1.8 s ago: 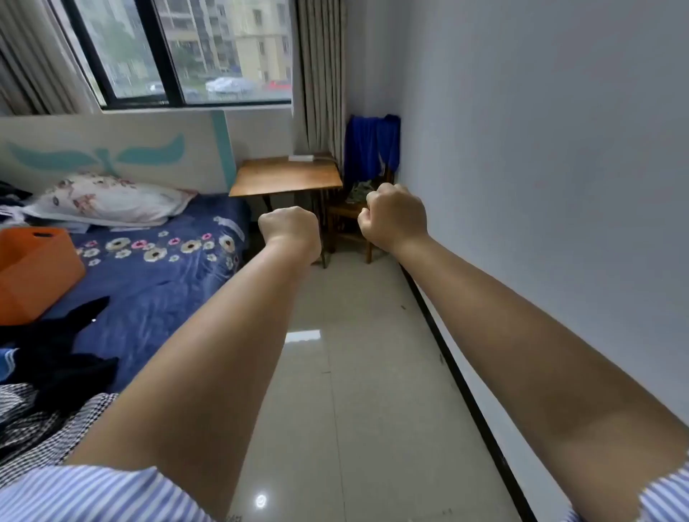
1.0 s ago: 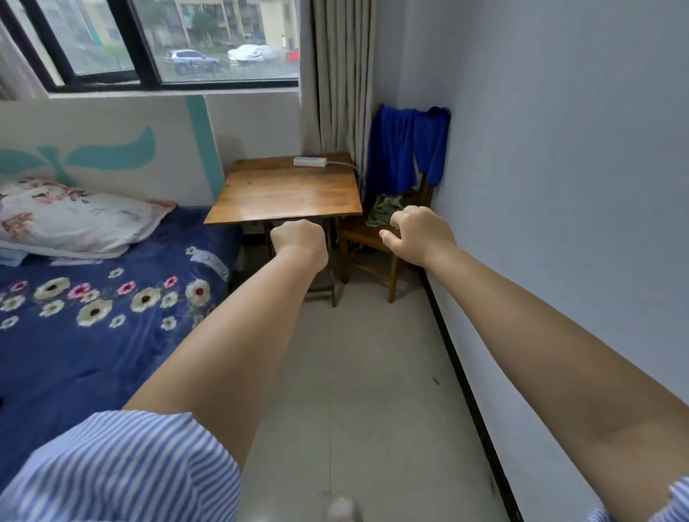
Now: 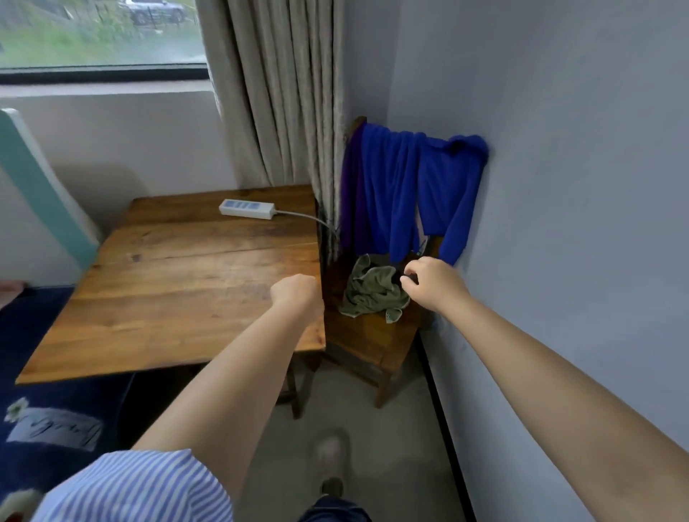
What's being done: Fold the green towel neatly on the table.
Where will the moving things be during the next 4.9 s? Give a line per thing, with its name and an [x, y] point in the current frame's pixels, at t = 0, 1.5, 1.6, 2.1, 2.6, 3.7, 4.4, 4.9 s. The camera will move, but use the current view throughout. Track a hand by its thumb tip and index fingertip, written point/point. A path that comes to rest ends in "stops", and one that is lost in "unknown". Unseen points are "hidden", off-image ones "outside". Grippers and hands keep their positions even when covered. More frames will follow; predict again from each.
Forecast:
green striped towel: [374, 288] [363, 270] [365, 263] [395, 248] [328, 163] [120, 241] [148, 265] [133, 238]
left hand: [312, 296]/[310, 297] [322, 251]/[312, 244] [333, 254]/[321, 239] [383, 246]/[384, 250] [298, 129]/[295, 143] [89, 214]/[95, 219] [122, 280]/[126, 288] [38, 234]/[45, 240]
right hand: [402, 274]/[404, 272] [378, 268]/[379, 271] [381, 261]/[381, 263] [404, 232]/[406, 236] [336, 116]/[335, 119] [129, 197]/[132, 203] [178, 270]/[185, 275] [197, 203]/[195, 207]

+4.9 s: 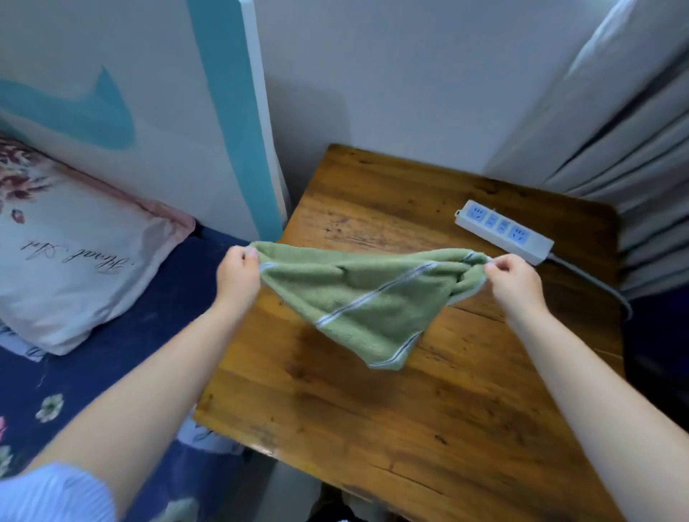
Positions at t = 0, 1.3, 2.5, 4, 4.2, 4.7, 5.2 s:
green striped towel: [371, 298] [370, 311] [371, 328] [368, 328] [372, 317] [364, 341] [370, 325]
left hand: [246, 247]/[252, 259] [310, 312]/[298, 301] [295, 342]/[291, 327] [254, 369]/[258, 371] [250, 378]/[254, 378] [289, 333]/[294, 334] [328, 233]/[329, 229]
right hand: [489, 263]/[480, 265] [449, 309]/[455, 307] [478, 337]/[477, 324] [462, 453]/[457, 453] [461, 455]/[455, 452] [440, 373]/[440, 378] [456, 249]/[452, 243]

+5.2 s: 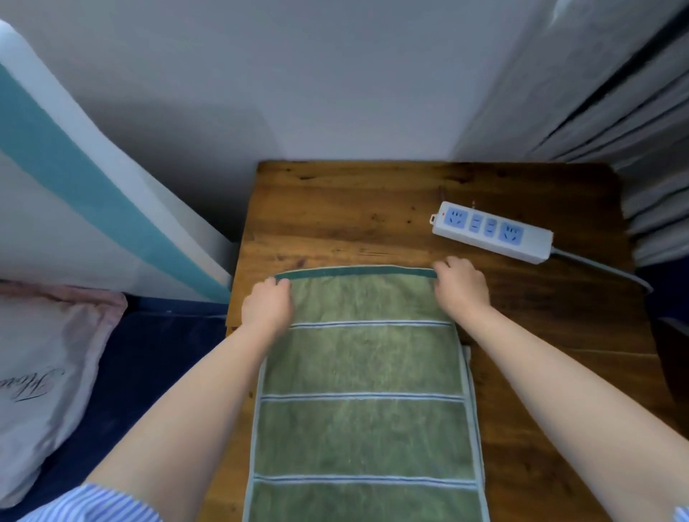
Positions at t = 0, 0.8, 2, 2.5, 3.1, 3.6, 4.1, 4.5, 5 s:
green striped towel: [364, 395] [364, 399] [366, 468] [365, 462] [365, 439] [361, 453] [363, 260] [422, 220] [396, 316]
left hand: [283, 294]/[284, 283] [293, 308]/[292, 298] [277, 396]/[277, 405] [259, 361]/[258, 364] [277, 335]/[276, 333] [270, 353]/[275, 347] [151, 218]/[161, 218] outside outside/[17, 56]
right hand: [441, 275]/[434, 263] [451, 336]/[443, 326] [487, 438]/[479, 441] [471, 370]/[467, 363] [468, 348]/[461, 348] [467, 360]/[462, 354] [643, 207]/[605, 194] unknown

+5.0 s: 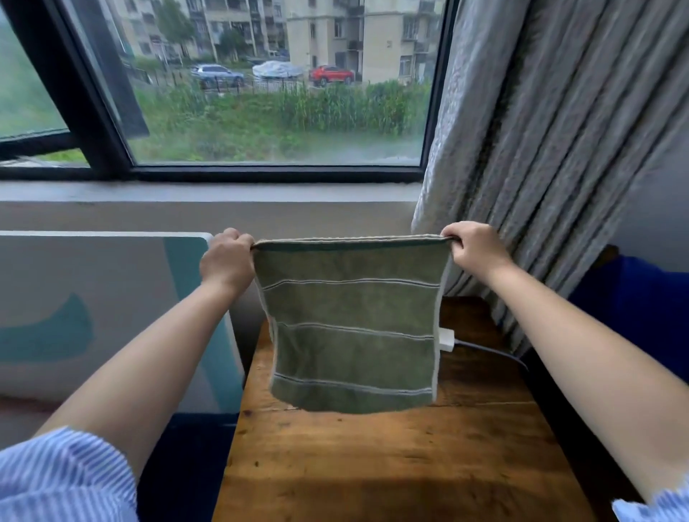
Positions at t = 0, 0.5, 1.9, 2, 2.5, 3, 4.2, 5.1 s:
green striped towel: [353, 323] [355, 327] [344, 427] [344, 438] [344, 458] [346, 462] [346, 453] [348, 449]
left hand: [244, 244]/[245, 244] [258, 325]/[258, 331] [258, 508]/[261, 502] outside outside [277, 465]/[275, 468] [276, 381]/[274, 381] outside/[254, 506]
right hand: [457, 238]/[443, 233] [456, 303]/[445, 308] [451, 486]/[447, 494] [455, 503]/[455, 516] outside [410, 426]/[412, 434] [394, 366]/[387, 366] [457, 494]/[440, 483]

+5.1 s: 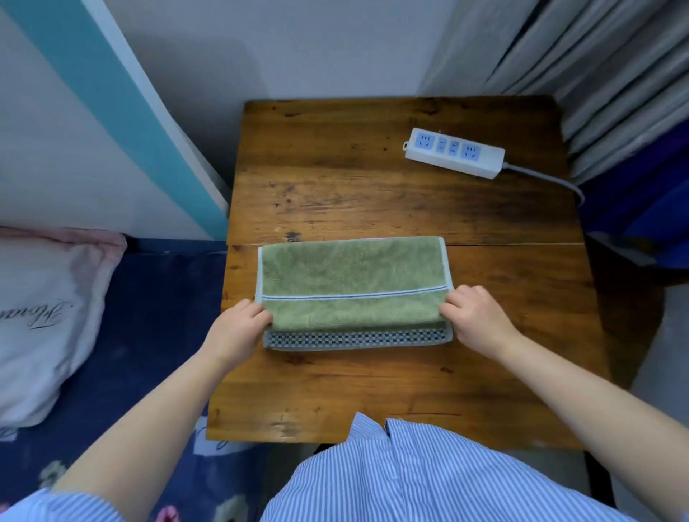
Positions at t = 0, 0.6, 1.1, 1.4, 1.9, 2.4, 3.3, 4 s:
green striped towel: [354, 291] [355, 298] [352, 297] [354, 298] [352, 297] [354, 296] [410, 304] [462, 268]
left hand: [233, 356]/[254, 341] [261, 345]/[277, 335] [297, 284]/[297, 275] [318, 261]/[309, 240] [281, 256]/[268, 239] [320, 297]/[308, 279] [433, 244]/[427, 218] [465, 191]/[480, 182]
right hand: [472, 336]/[457, 329] [474, 372]/[453, 358] [395, 310]/[388, 300] [336, 267]/[336, 241] [398, 250]/[410, 228] [423, 302]/[440, 274] [492, 285]/[494, 278] [544, 232]/[543, 224]

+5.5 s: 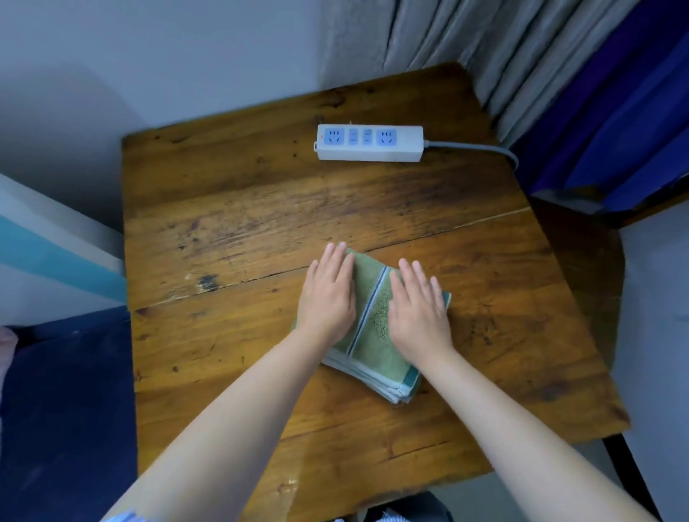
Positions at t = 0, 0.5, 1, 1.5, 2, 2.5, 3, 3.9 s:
green striped towel: [371, 326] [374, 321] [379, 322] [377, 328] outside hidden hidden hidden
left hand: [349, 276]/[349, 251] [359, 275]/[347, 274] [312, 321]/[293, 303] [311, 346]/[302, 341] outside unknown
right hand: [389, 295]/[392, 268] [386, 305]/[384, 267] [352, 269]/[312, 247] [341, 272]/[329, 272] [194, 475]/[158, 457] unknown

